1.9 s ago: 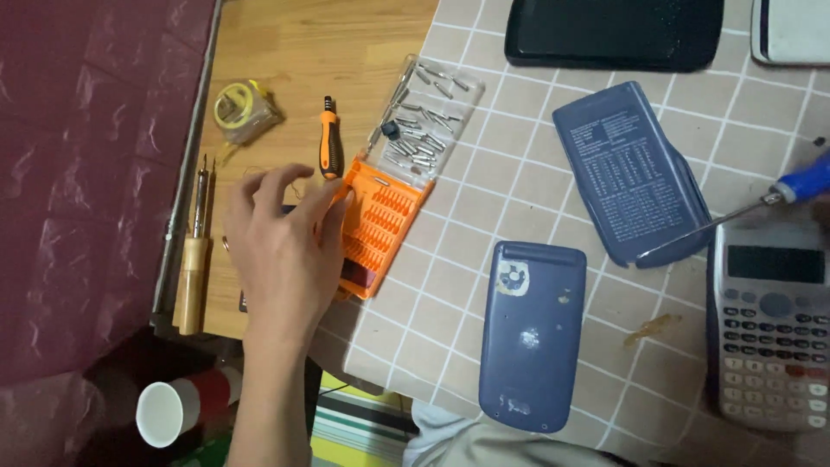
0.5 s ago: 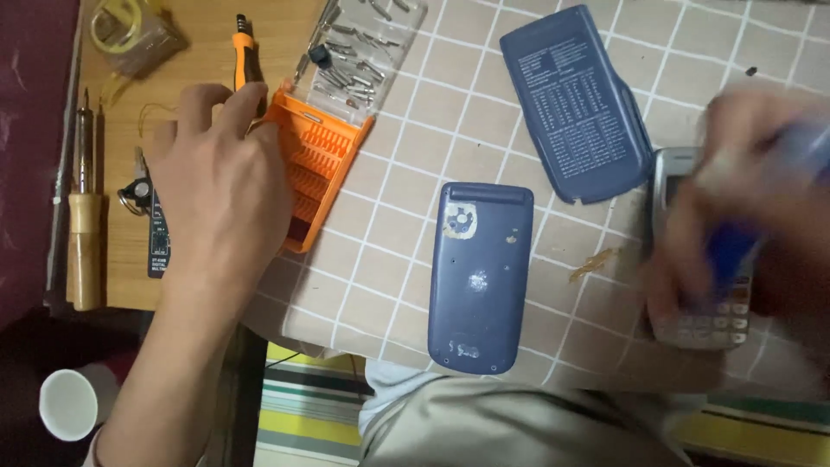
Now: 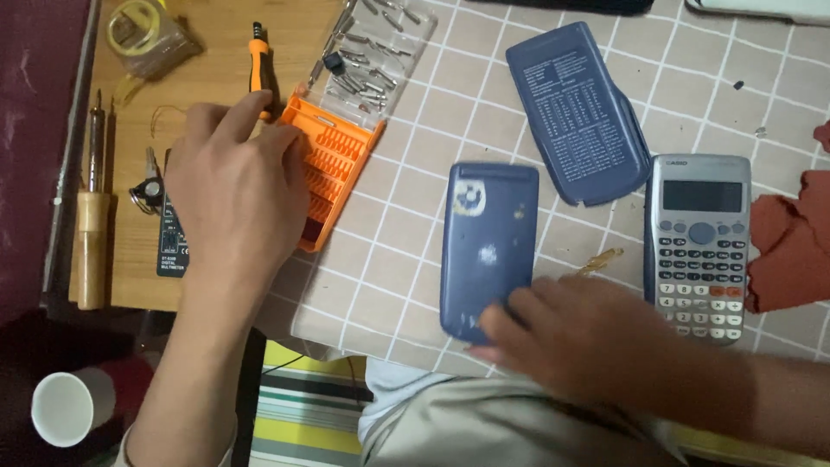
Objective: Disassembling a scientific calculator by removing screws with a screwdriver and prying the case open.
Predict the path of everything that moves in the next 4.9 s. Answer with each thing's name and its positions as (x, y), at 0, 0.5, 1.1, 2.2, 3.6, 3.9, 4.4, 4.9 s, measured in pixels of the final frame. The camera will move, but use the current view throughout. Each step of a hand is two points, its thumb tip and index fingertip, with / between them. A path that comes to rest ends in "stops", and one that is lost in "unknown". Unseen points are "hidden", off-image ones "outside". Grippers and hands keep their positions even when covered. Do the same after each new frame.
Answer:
blue and grey screwdriver: hidden hidden (576, 260) (529, 267) (528, 270) (529, 270) (583, 251) (712, 234)
blue calculator with worn sticker: (489, 252) (489, 237) (479, 195) (474, 172) (472, 173) (474, 172) stops
left hand: (290, 134)/(292, 140) (267, 149)/(278, 155) (303, 155)/(287, 158) (458, 255)/(449, 260) (477, 290)/(435, 254) (482, 299)/(454, 252) (484, 298)/(442, 240) (475, 260)/(443, 192)
right hand: (472, 356)/(501, 324) (502, 341)/(479, 280) (523, 282)/(519, 219) (501, 274)/(483, 219) (509, 271)/(485, 220) (511, 276)/(485, 218) (528, 262)/(514, 190) (757, 191)/(702, 203)

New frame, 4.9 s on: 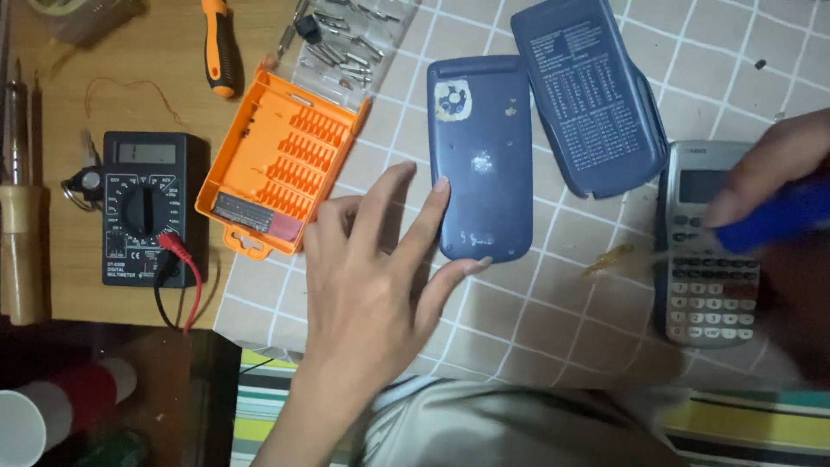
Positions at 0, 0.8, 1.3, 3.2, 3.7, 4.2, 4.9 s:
blue and grey screwdriver: (746, 233) (593, 212) (594, 226) hidden hidden hidden (377, 283)
blue calculator with worn sticker: (481, 158) (480, 151) (481, 152) (482, 148) (480, 149) (482, 146) (499, 109)
left hand: (478, 261)/(443, 186) (481, 257)/(462, 191) (481, 258)/(465, 194) (487, 256)/(467, 193) (474, 251)/(465, 190) (470, 249)/(459, 213) (424, 221)/(447, 246)
right hand: (809, 188)/(731, 197) (550, 254)/(564, 207) (541, 291)/(562, 228) unknown

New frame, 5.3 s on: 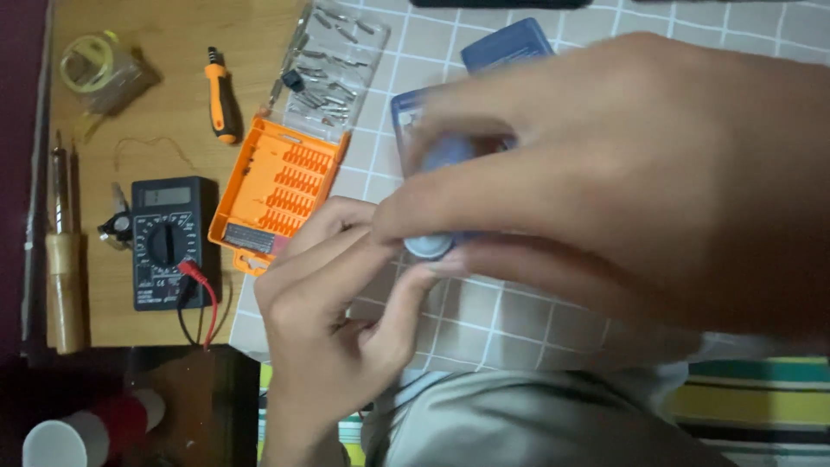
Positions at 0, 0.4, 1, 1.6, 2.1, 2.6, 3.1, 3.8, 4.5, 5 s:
blue and grey screwdriver: (429, 241) (414, 283) (397, 256) hidden hidden (448, 250) (577, 144) (531, 177) hidden hidden
blue calculator with worn sticker: (415, 136) (441, 138) (435, 163) (437, 175) (438, 165) (425, 156) (440, 173) (441, 168) (441, 165) (438, 143)
left hand: (438, 248)/(418, 256) (438, 390)/(324, 215) (419, 269)/(372, 268) (410, 284)/(371, 264) (407, 287)/(377, 251) (372, 268)/(359, 226) (447, 281)/(415, 226) (456, 286)/(430, 232) (452, 284)/(428, 231) (426, 295)/(410, 239)
right hand: (415, 223)/(451, 229) (389, 273)/(461, 250) (411, 293)/(369, 235) (413, 295)/(396, 265) (419, 310)/(388, 243) (432, 304)/(411, 224) (540, 155)/(573, 117) (496, 195)/(523, 154) unknown

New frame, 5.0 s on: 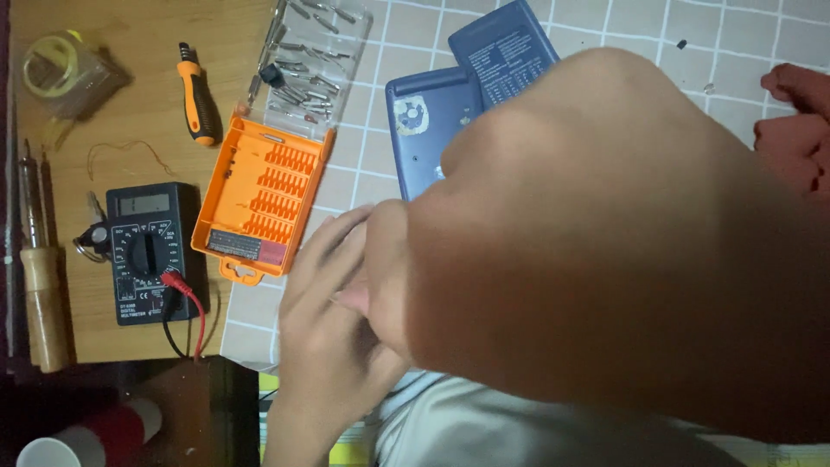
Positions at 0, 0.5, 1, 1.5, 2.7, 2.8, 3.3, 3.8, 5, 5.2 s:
blue and grey screwdriver: hidden (446, 257) (439, 273) (431, 290) (443, 303) (453, 309) (449, 280) (429, 288) (438, 284) (436, 293)
blue calculator with worn sticker: (432, 136) (443, 143) (459, 153) (445, 144) (477, 144) (482, 141) (484, 141) (493, 141) (507, 141) (507, 148)
left hand: (425, 301)/(406, 240) (395, 405)/(311, 278) (483, 340)/(413, 242) (451, 286)/(426, 236) (447, 276)/(472, 263) (483, 270)/(510, 256) (403, 251)/(429, 229) (385, 263)/(414, 234) (407, 298)/(437, 252) (427, 296)/(455, 245)

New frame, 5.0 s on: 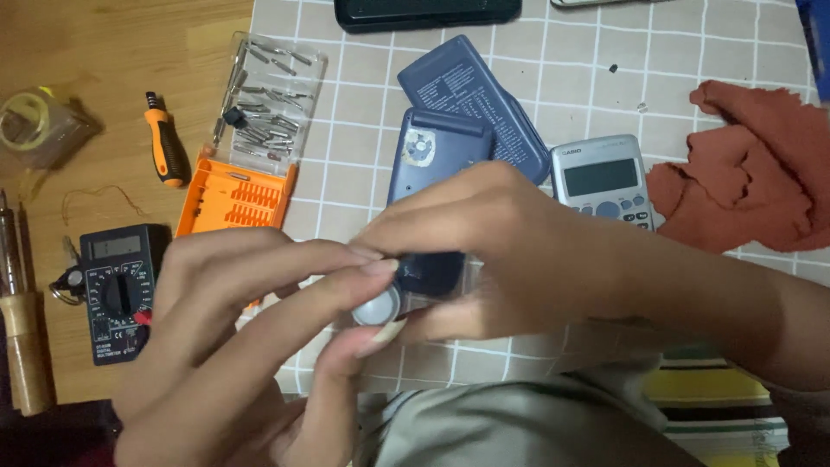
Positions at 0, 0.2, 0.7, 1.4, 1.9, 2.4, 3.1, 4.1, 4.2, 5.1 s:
blue and grey screwdriver: (377, 305) (376, 314) (364, 312) (370, 333) (354, 312) (357, 298) (355, 307) (537, 211) (533, 226) (481, 219)
blue calculator with worn sticker: (438, 169) (440, 175) (439, 158) (442, 166) (452, 156) (448, 157) (457, 213) (453, 212) (456, 212) (391, 196)
blue calculator cover with printed table: (477, 104) (477, 104) (477, 104) (477, 104) (477, 104) (477, 104) (477, 104) (477, 104) (477, 104) (434, 102)
left hand: (339, 321)/(369, 277) (357, 318)/(387, 269) (372, 346)/(322, 263) (393, 352)/(366, 285) (222, 336)/(217, 277) (268, 312)/(283, 271) (403, 302)/(315, 258) (429, 316)/(387, 275) (429, 309)/(387, 274) (421, 312)/(385, 289)
right hand: (374, 335)/(363, 278) (376, 324)/(384, 302) (343, 342)/(362, 303) (344, 382)/(380, 318) (331, 350)/(378, 299) (351, 350)/(315, 297) (347, 342)/(386, 280) (519, 231)/(555, 212) (522, 253)/(536, 196) (458, 245)/(440, 175)

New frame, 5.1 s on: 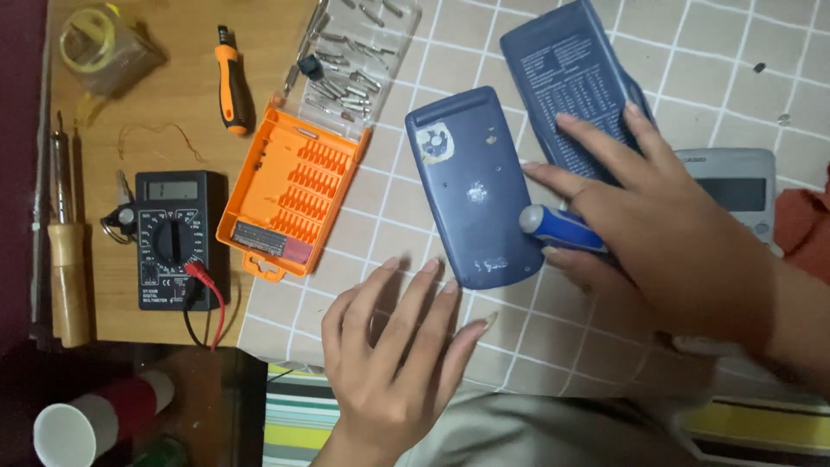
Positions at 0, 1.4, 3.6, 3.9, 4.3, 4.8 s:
blue and grey screwdriver: (568, 230) (656, 238) (617, 270) (623, 229) (634, 164) (631, 160)
blue calculator cover with printed table: (578, 93) (583, 110) stops
left hand: (489, 322)/(455, 292) (524, 313)/(509, 172) (521, 317)/(508, 179) (284, 195)/(286, 170) (253, 166)/(265, 164) (241, 179)/(244, 161)
right hand: (537, 255)/(526, 172) (644, 257)/(602, 237) (629, 304)/(633, 286) unknown

